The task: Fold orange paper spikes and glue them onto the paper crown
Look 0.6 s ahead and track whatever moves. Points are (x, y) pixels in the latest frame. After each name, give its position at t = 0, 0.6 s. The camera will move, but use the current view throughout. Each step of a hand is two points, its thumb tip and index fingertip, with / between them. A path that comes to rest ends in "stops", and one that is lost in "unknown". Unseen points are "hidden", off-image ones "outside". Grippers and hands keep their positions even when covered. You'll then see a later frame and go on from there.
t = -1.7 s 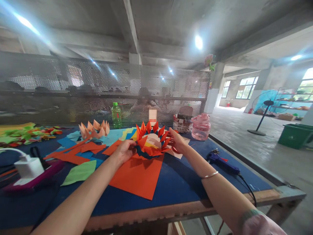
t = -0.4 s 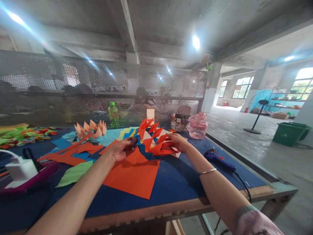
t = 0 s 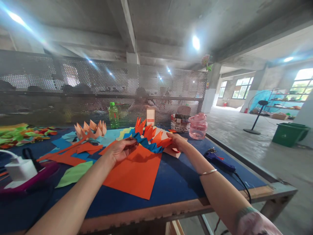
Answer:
right hand: (166, 133)/(164, 137) (165, 129)/(163, 147)

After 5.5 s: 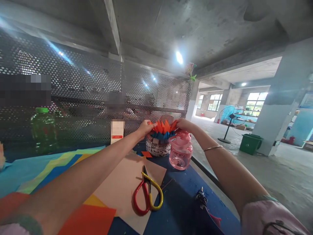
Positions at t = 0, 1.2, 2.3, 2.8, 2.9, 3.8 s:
large orange paper sheet: (78, 221) (78, 221) outside (66, 231) (68, 219) (22, 164)
stack of multicolored paper sheets: (93, 176) (93, 176) (93, 176) (93, 176) (93, 176) (73, 201)
left hand: (156, 122)/(155, 121) (145, 127)/(140, 119) unknown

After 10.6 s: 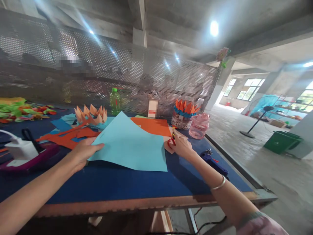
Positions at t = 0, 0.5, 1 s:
light blue paper sheet: (133, 146) (141, 148) (149, 147)
left hand: (108, 147)/(106, 142) (120, 152)/(119, 147) (130, 154)/(130, 148)
right hand: (171, 142)/(174, 139) (178, 141)/(181, 138) (183, 138)/(183, 136)

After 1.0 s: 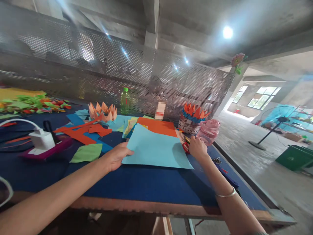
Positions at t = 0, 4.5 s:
light blue paper sheet: (156, 149) (145, 164)
left hand: (138, 154)/(139, 148) (137, 96)/(134, 93)
right hand: (191, 143)/(191, 140) (155, 151)/(152, 149)

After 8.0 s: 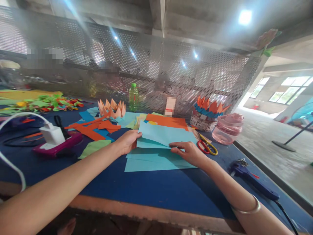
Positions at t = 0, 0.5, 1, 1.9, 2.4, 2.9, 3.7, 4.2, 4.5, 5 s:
light blue paper sheet: (164, 136) (165, 137) (170, 137) (167, 138) (166, 139) (165, 139) (170, 135) (170, 132) (168, 134) (166, 136)
small light green piece: (94, 148) (94, 148) (94, 148) (94, 148) (97, 150) (122, 148) (159, 146) (165, 139) (161, 144) (162, 144)
right hand: (171, 148)/(168, 146) (163, 155)/(163, 144) (165, 155)/(163, 145) (174, 154)/(165, 144) (174, 155)/(165, 147) (176, 155)/(165, 146) (170, 149)/(159, 140) (176, 147)/(165, 134) (173, 148)/(163, 137) (171, 150)/(161, 138)

